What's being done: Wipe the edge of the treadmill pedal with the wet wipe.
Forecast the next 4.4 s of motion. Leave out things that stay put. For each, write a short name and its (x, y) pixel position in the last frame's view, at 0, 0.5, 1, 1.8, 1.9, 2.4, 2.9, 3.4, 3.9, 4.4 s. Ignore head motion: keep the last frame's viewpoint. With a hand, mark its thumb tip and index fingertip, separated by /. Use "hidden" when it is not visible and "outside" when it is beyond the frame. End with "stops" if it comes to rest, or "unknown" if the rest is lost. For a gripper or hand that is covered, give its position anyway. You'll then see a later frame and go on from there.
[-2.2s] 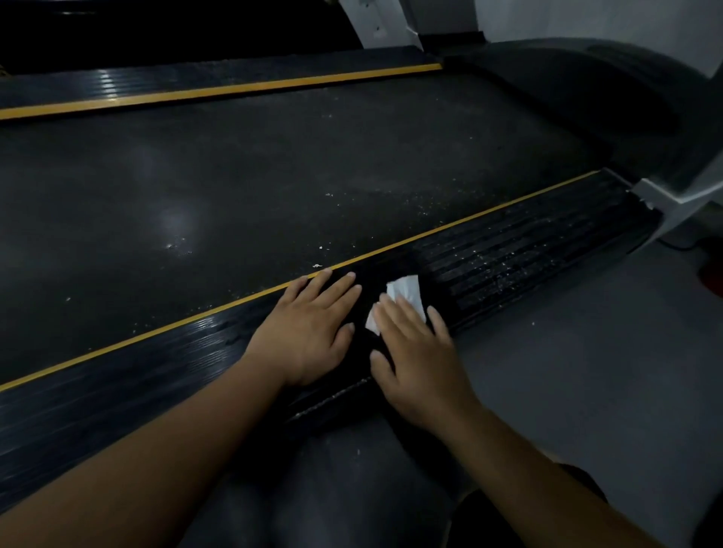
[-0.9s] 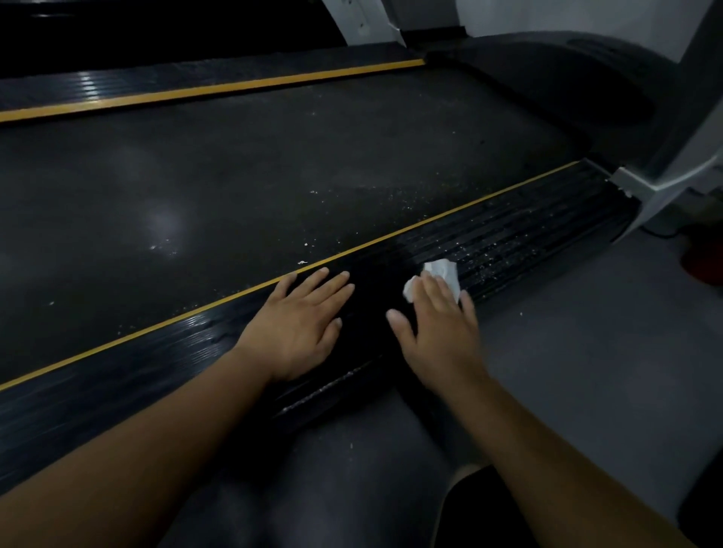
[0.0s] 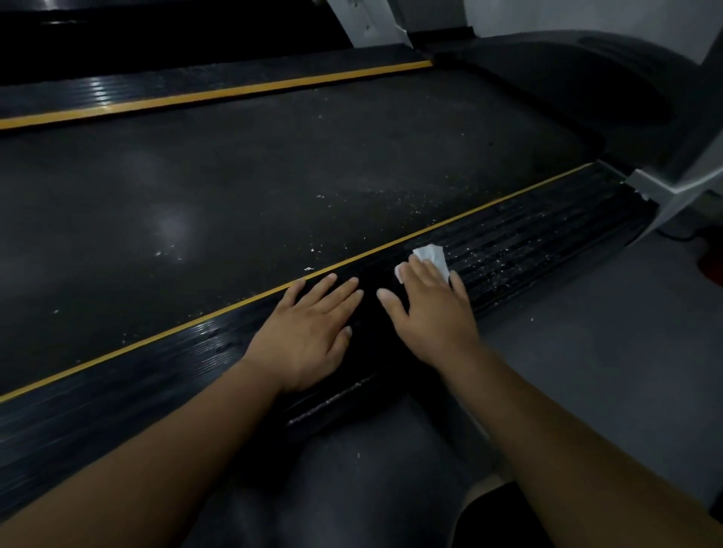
white wet wipe: (425, 264) (404, 270) (405, 251) (391, 262) (402, 251) (379, 266) (413, 298) (433, 289) (374, 301) (369, 295)
left hand: (350, 325)/(362, 285) (350, 325)/(361, 285) (349, 319)/(356, 280) (347, 314)/(342, 275) (347, 314)/(343, 274) (346, 314)/(342, 274) (348, 315)/(343, 271) (348, 315)/(348, 274) (346, 319)/(332, 277) (342, 323)/(330, 277)
right hand: (385, 288)/(397, 264) (374, 309)/(381, 272) (366, 278)/(376, 255) (375, 297)/(367, 269) (378, 274)/(376, 251) (364, 304)/(353, 272) (383, 342)/(387, 304) (390, 321)/(402, 291) (391, 322)/(367, 307) (377, 300)/(362, 271)

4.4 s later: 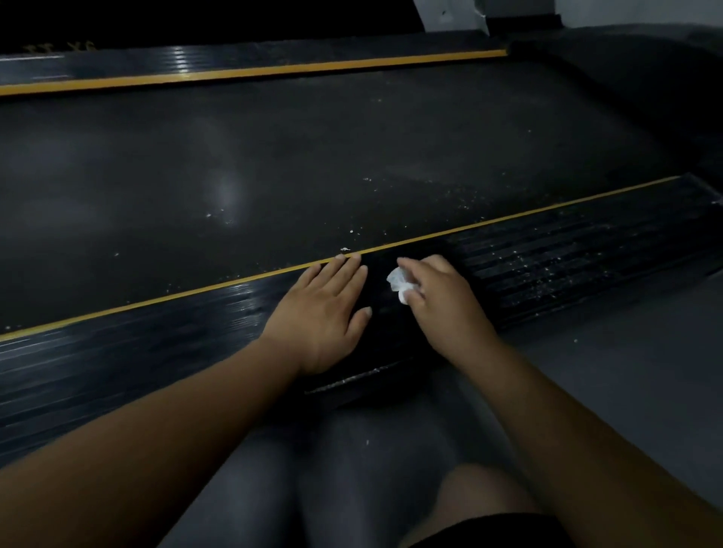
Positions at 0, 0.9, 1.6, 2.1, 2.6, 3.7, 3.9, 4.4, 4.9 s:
white wet wipe: (401, 284) (430, 283) (419, 297) (446, 293) (471, 289) (478, 287) (484, 264) (502, 299) (489, 279)
left hand: (369, 306)/(365, 260) (376, 308)/(379, 266) (381, 303)/(386, 255) (405, 308)/(392, 259) (434, 299)/(417, 249) (439, 293)/(424, 249) stops
right hand: (409, 290)/(398, 259) (411, 312)/(407, 293) (398, 353)/(405, 312) (415, 350)/(427, 307) (441, 340)/(456, 302) (458, 332)/(464, 300) (450, 303)/(460, 273) (475, 347)/(486, 311) (454, 320)/(469, 290)

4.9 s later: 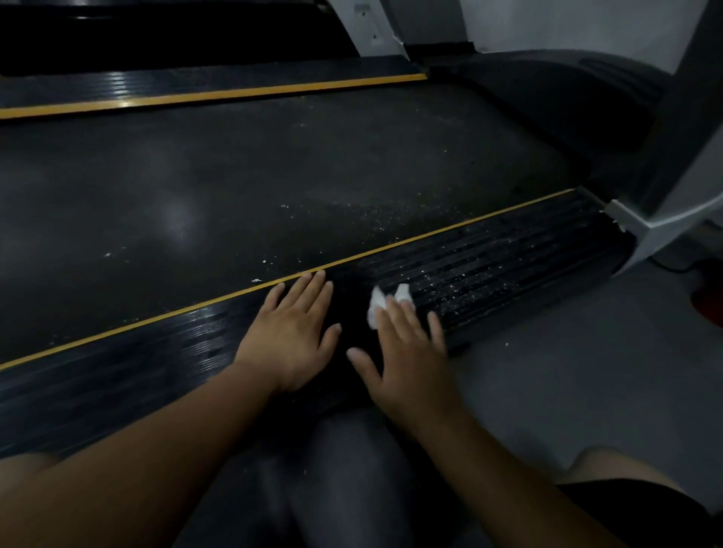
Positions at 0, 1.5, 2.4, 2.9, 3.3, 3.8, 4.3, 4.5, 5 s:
white wet wipe: (390, 303) (386, 286) (361, 291) (375, 270) (364, 260) (341, 268) (339, 258) (354, 268) (352, 272)
left hand: (338, 322)/(329, 277) (338, 318)/(331, 272) (329, 326)/(330, 274) (330, 326)/(323, 268) (330, 325)/(319, 265) stops
right hand: (354, 347)/(376, 313) (376, 320)/(380, 296) (350, 327)/(350, 296) (361, 296)/(367, 270) (342, 282)/(353, 253) (332, 294)/(331, 263) (320, 272)/(323, 249) (344, 295)/(345, 261) (331, 291)/(341, 268)

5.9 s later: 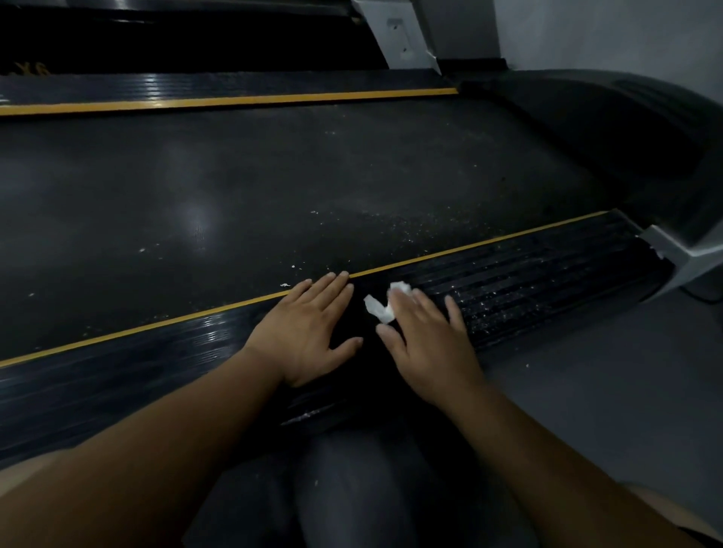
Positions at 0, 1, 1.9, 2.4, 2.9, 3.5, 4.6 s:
white wet wipe: (387, 303) (387, 271) (386, 282) (380, 296) (413, 331) (425, 324) (399, 311)
left hand: (362, 335)/(353, 276) (359, 333)/(352, 274) (359, 334)/(353, 273) (360, 335)/(353, 275) (362, 336)/(365, 285) (365, 337)/(367, 283) (376, 326)/(373, 280)
right hand: (382, 323)/(389, 288) (377, 283)/(384, 266) (377, 307)/(383, 279) (367, 328)/(375, 296) (397, 377)/(412, 340) (402, 357)/(419, 327) (379, 348)/(392, 311)

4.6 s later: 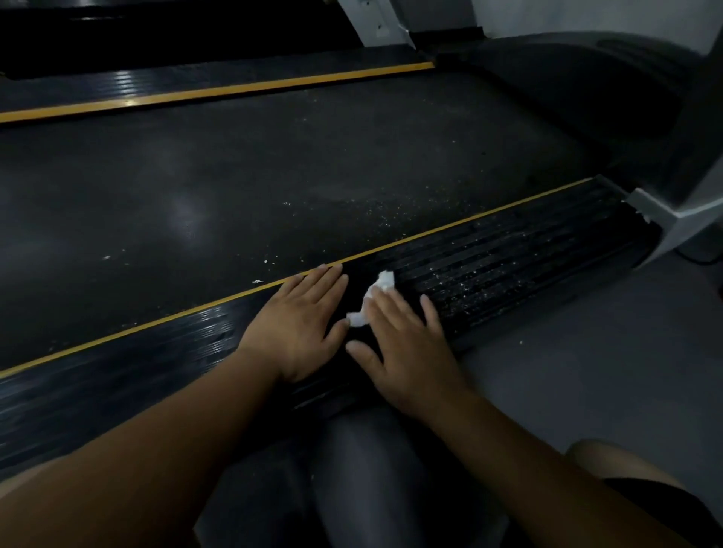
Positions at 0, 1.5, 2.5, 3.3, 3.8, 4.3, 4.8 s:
white wet wipe: (373, 298) (373, 270) (371, 285) (398, 287) (378, 302) (390, 300) (393, 301)
right hand: (352, 339)/(368, 299) (372, 292)/(369, 267) (362, 318)/(366, 287) (385, 313)/(393, 292) (360, 342)/(372, 308) (395, 324)/(386, 307) (355, 337)/(372, 323)

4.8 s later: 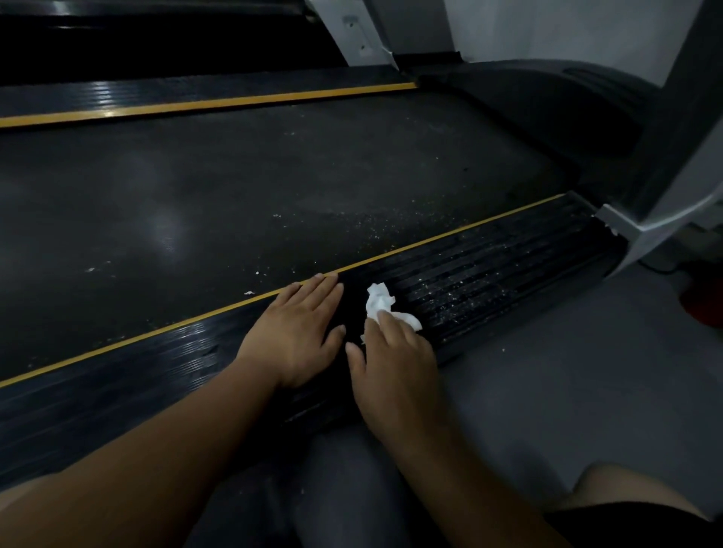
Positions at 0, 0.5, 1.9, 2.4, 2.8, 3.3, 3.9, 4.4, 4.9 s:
white wet wipe: (386, 311) (420, 323) (417, 292) (381, 302) (378, 288) (385, 257) (388, 254) (369, 268) (380, 252)
left hand: (343, 322)/(342, 276) (343, 322)/(341, 275) (345, 322)/(343, 274) (344, 323)/(342, 276) (346, 321)/(342, 275) (345, 323)/(340, 275) (347, 313)/(341, 267) (352, 306)/(345, 268) (359, 298)/(343, 262)
right hand: (350, 346)/(365, 333) (397, 354)/(409, 333) (394, 321)/(402, 299) (362, 347)/(366, 314) (369, 325)/(365, 295) (361, 286)/(363, 259) (372, 277)/(376, 257) (361, 307)/(355, 276) (377, 290)/(358, 259)

